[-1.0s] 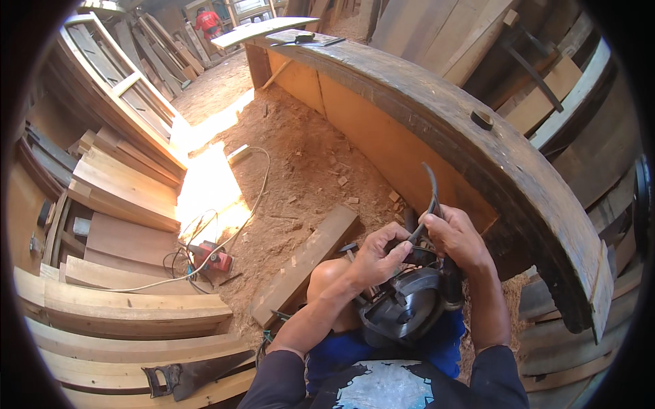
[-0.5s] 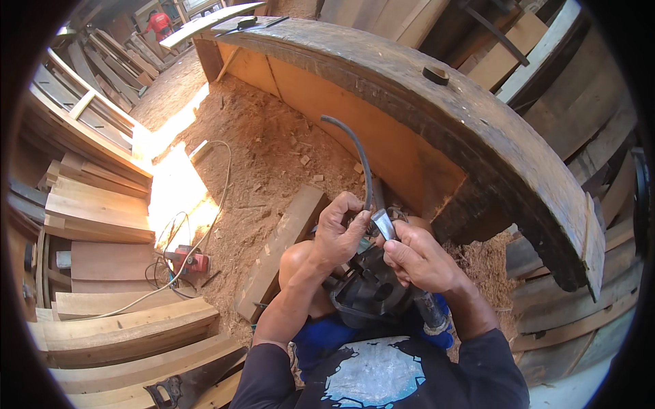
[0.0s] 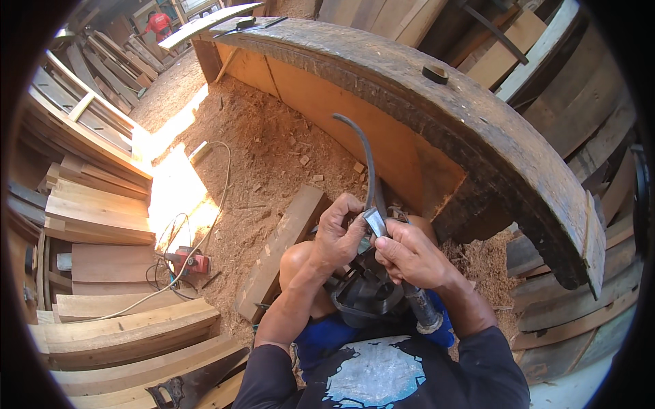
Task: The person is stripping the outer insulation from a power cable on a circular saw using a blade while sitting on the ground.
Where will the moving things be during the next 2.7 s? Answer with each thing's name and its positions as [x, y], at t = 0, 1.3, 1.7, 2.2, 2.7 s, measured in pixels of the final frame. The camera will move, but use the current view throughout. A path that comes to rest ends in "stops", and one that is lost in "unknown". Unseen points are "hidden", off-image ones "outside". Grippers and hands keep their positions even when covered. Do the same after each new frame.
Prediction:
dark grey power cable: [368, 158] [383, 158] [360, 163] stops

